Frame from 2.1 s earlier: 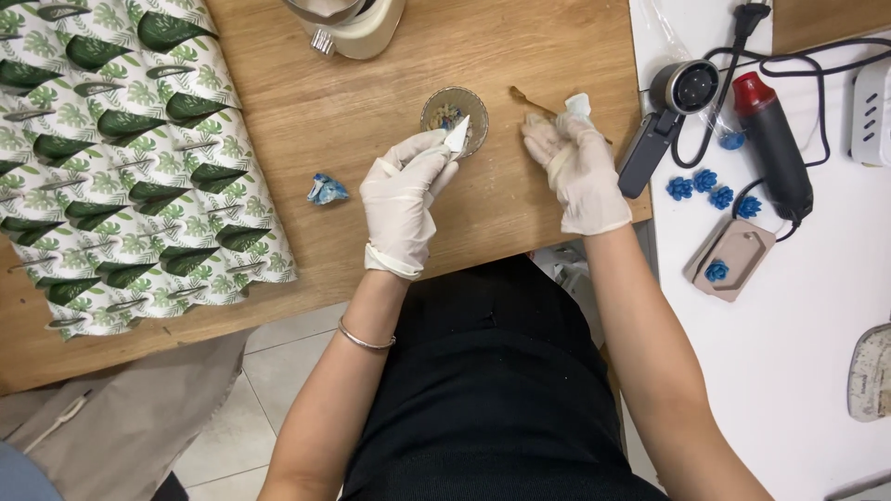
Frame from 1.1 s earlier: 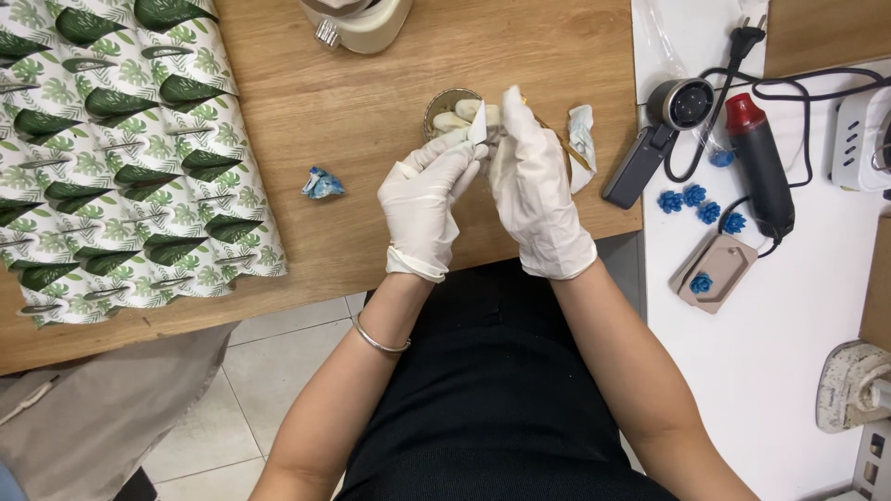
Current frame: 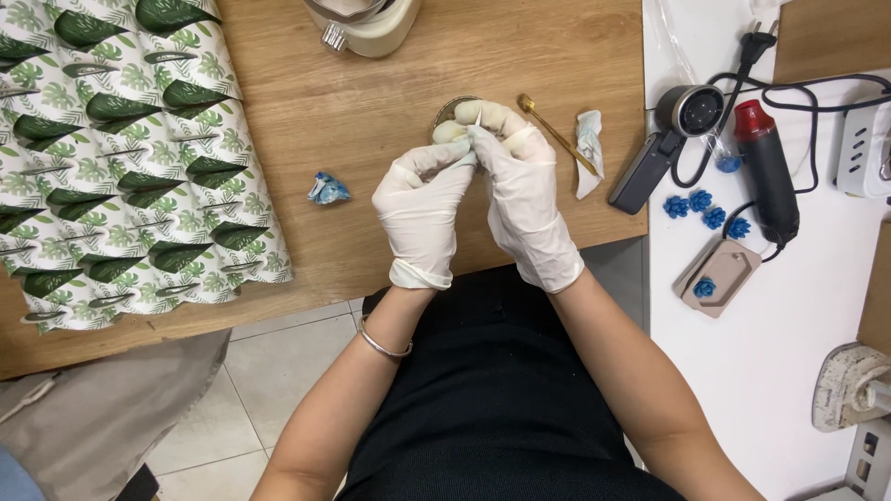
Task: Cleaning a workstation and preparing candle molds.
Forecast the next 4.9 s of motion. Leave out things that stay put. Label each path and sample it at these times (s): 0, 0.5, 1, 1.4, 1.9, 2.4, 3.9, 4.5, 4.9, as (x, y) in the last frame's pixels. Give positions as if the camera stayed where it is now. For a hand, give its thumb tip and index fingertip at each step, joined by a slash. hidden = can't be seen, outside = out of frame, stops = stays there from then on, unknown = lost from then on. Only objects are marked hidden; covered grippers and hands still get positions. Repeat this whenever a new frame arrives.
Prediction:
small ribbed glass cup: (457, 117) (457, 117) (457, 117) (457, 117) (457, 117) (457, 117) (457, 117) (457, 117) (497, 128)
small white folded paper scraper: (475, 131) (473, 138) (477, 136) (497, 137) (511, 133) (514, 127) (513, 137) (536, 127) (660, 167)
left hand: (471, 156)/(455, 146) (467, 160)/(452, 149) (424, 147)/(417, 134) (473, 146)/(480, 140) (474, 141)/(491, 132) (485, 138)/(496, 127) (495, 145)/(492, 136) (492, 133)/(490, 125) (494, 138)/(478, 117)
right hand: (477, 129)/(463, 113) (508, 90)/(471, 103) (503, 124)/(476, 120) (501, 125)/(483, 123) (522, 122)/(510, 117) (525, 117)/(509, 111) (513, 153)/(514, 136) (542, 139)/(543, 120) (665, 172)/(669, 170)

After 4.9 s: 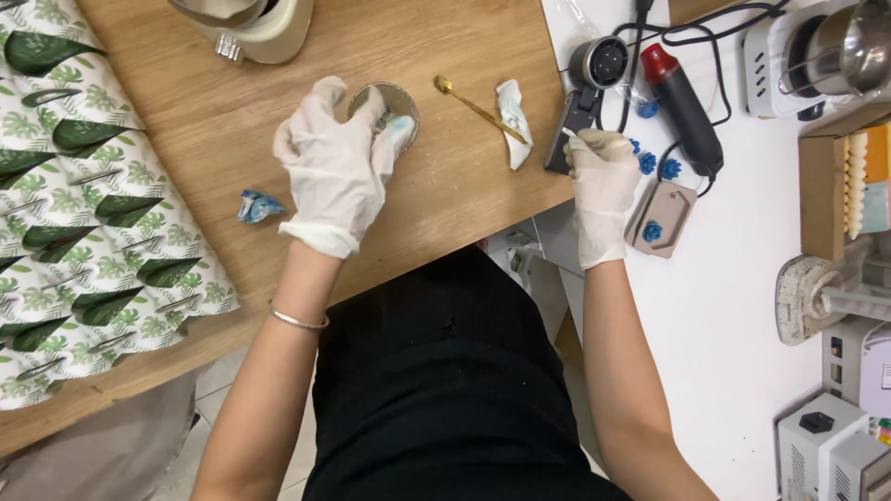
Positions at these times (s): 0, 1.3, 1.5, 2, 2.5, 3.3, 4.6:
small ribbed glass cup: (383, 116) (478, 266) (476, 319) (461, 296) (464, 272) (453, 267) (450, 266)
long gold spoon: (482, 111) (571, 31) (541, 35) stops
crumpled white tissue: (514, 122) (514, 122) (513, 121) (460, 37) (493, 93) (428, 121) (462, 114)
left hand: (399, 131)/(380, 112) (493, 258)/(422, 238) (498, 319)/(436, 293) (486, 303)/(442, 279) (493, 274)/(432, 242) (486, 268)/(430, 249) (481, 265)/(431, 251)
right hand: (574, 137)/(578, 135) (560, 59)/(580, 31) (520, 146)/(511, 121) (476, 66)/(476, 67) (502, 121)/(493, 116) (434, 138)/(436, 140) (470, 128)/(473, 117)

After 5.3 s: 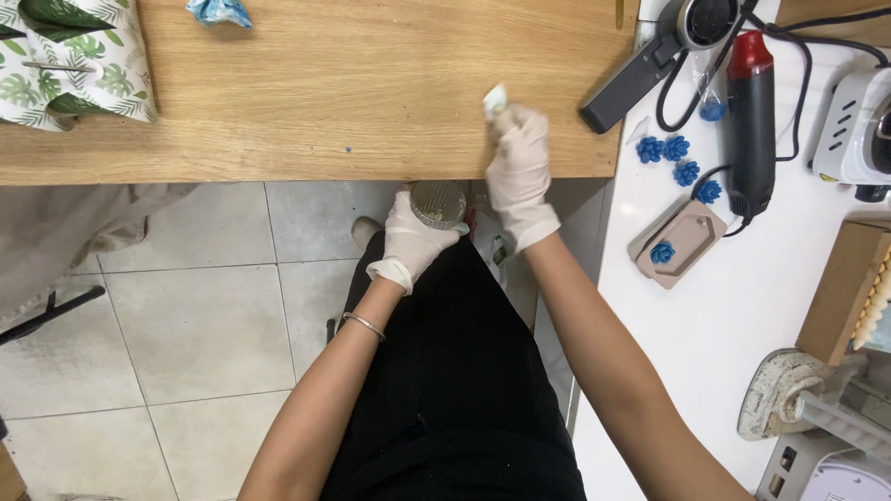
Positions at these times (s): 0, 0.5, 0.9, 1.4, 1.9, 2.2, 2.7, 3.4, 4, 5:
small ribbed glass cup: (437, 203) (437, 203) (428, 199) (392, 190) (368, 183) (361, 185) (349, 186) (419, 191) (412, 201) (380, 194)
crumpled white tissue: (496, 102) (472, 92) (489, 42) (444, 24) (357, 58) (358, 109) (343, 14) (448, 112) hidden outside
left hand: (467, 223)/(419, 191) (470, 227)/(428, 196) (463, 220)/(414, 191) (429, 210)/(374, 181) (403, 203)/(351, 175) (398, 208)/(345, 174) (389, 206)/(336, 169) (450, 213)/(399, 176) (454, 217)/(402, 185) (418, 211)/(372, 181)
right hand: (502, 114)/(498, 125) (485, 110)/(469, 100) (501, 52)/(494, 42) (444, 31)/(442, 29) (363, 83)/(358, 77) (361, 126)/(356, 124) (348, 21)/(346, 25) (455, 130)/(443, 123) (422, 212)/(414, 215) outside

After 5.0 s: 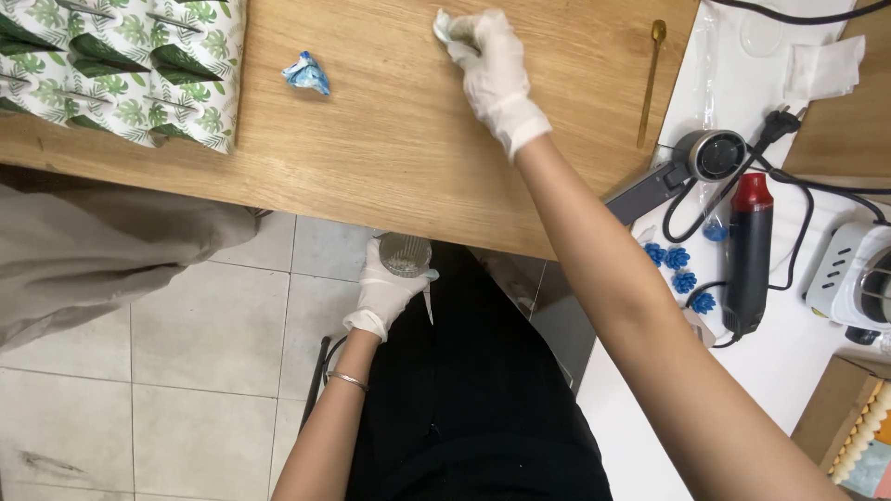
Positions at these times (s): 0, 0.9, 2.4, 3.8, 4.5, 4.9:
small ribbed glass cup: (404, 253) (415, 273) (453, 289) (570, 295) (557, 289) (506, 282)
small white folded paper scraper: hidden hidden (654, 231) (613, 272) (604, 227) (516, 298)
crumpled white tissue: (447, 31) (483, 104) (566, 109) stops
left hand: (436, 272)/(398, 240) (446, 290)/(404, 259) (479, 314)/(444, 271) (582, 329)/(558, 281) (578, 319)/(544, 273) (535, 304)/(503, 273)
right hand: (452, 47)/(448, 44) (496, 117)/(492, 104) (653, 238)/(664, 230) (616, 279)/(619, 278) (603, 236)/(604, 230) (518, 304)/(523, 301)

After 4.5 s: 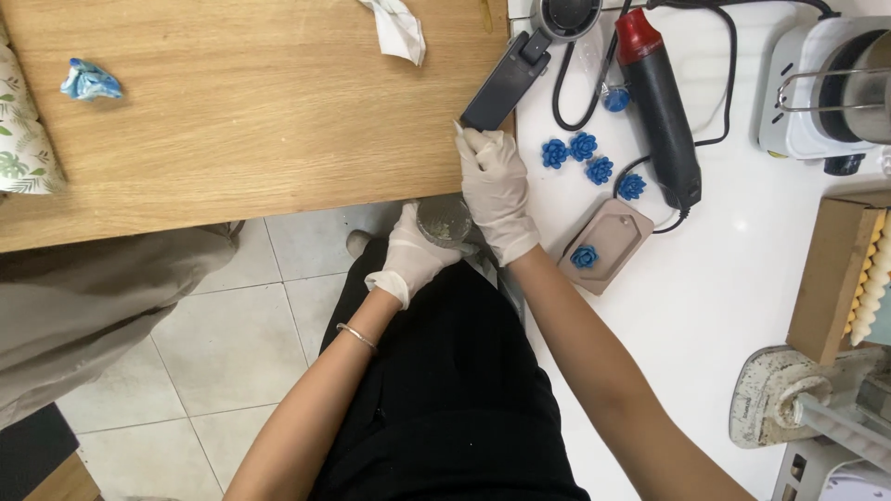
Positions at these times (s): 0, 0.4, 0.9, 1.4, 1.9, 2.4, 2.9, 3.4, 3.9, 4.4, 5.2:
small ribbed glass cup: (444, 218) (379, 222) (385, 212) (311, 205) (283, 207) (276, 207) (245, 202) (266, 200) (265, 204) (268, 205) (271, 209)
small white folded paper scraper: (459, 132) (383, 237) (441, 130) (279, 62) (297, 108) (268, 32) (282, 116) (293, 179) (303, 8) (270, 80) (323, 135)
left hand: (470, 249)/(429, 203) (413, 240)/(377, 212) (399, 242)/(365, 189) (337, 232)/(298, 193) (310, 233)/(268, 195) (300, 233)/(262, 192) (280, 224)/(238, 191) (294, 225)/(256, 192) (294, 226)/(255, 192) (294, 229)/(257, 191) (301, 231)/(262, 198)
right hand: (460, 143)/(463, 136) (384, 243)/(395, 239) (439, 132)/(447, 150) (272, 65)/(293, 71) (288, 116)/(300, 133) (264, 35)/(280, 40) (250, 191)/(256, 193) (293, 183)/(317, 174) (306, 10)/(319, 16) (268, 78)/(282, 80) (325, 138)/(331, 145)

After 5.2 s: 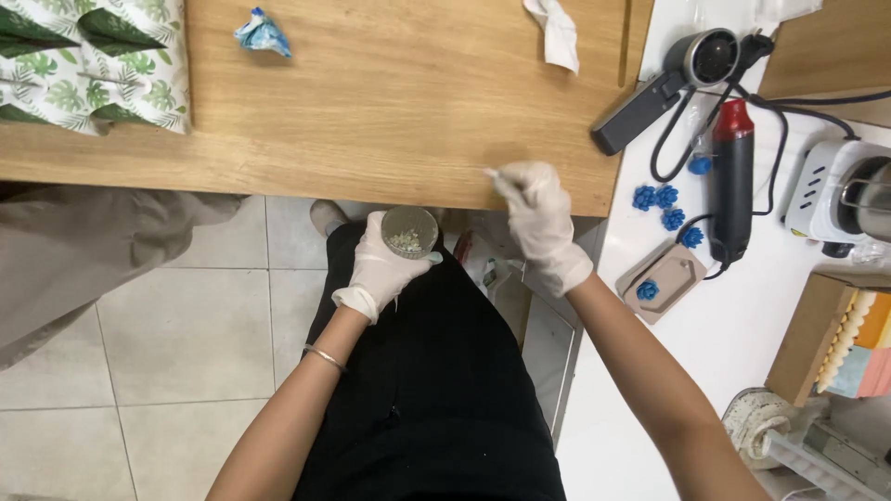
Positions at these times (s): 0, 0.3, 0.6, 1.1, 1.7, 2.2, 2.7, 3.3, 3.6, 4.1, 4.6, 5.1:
small ribbed glass cup: (409, 231) (412, 232) (411, 230) (412, 230) (414, 227) (410, 228) (416, 228) (419, 255) (417, 255) (417, 254) (414, 252) (410, 248)
small white folded paper scraper: (496, 178) (542, 61) (497, 96) (543, 40) (471, 93) (419, 231) (449, 250) (604, 13) (558, 39) (506, 64) (523, 47) (472, 85)
crumpled white tissue: (555, 31) (555, 31) (555, 31) (555, 31) (555, 31) (555, 31) (555, 31) outside outside stops
left hand: (440, 257)/(397, 218) (443, 257)/(400, 218) (442, 252)/(399, 218) (442, 253)/(400, 216) (443, 253)/(401, 213) (437, 255)/(396, 212) (444, 254)/(402, 212) (451, 278)/(406, 240) (450, 277)/(406, 238) (448, 273)/(405, 237) stops
right hand: (496, 181)/(500, 188) (544, 65)/(549, 62) (500, 99)/(508, 101) (545, 42)/(551, 44) (476, 91)/(491, 100) (432, 234)/(442, 235) (463, 260)/(456, 257) (606, 14)/(611, 4) (565, 35)/(578, 42) (504, 63)/(520, 71) (521, 46)/(534, 59) (469, 84)/(492, 97)

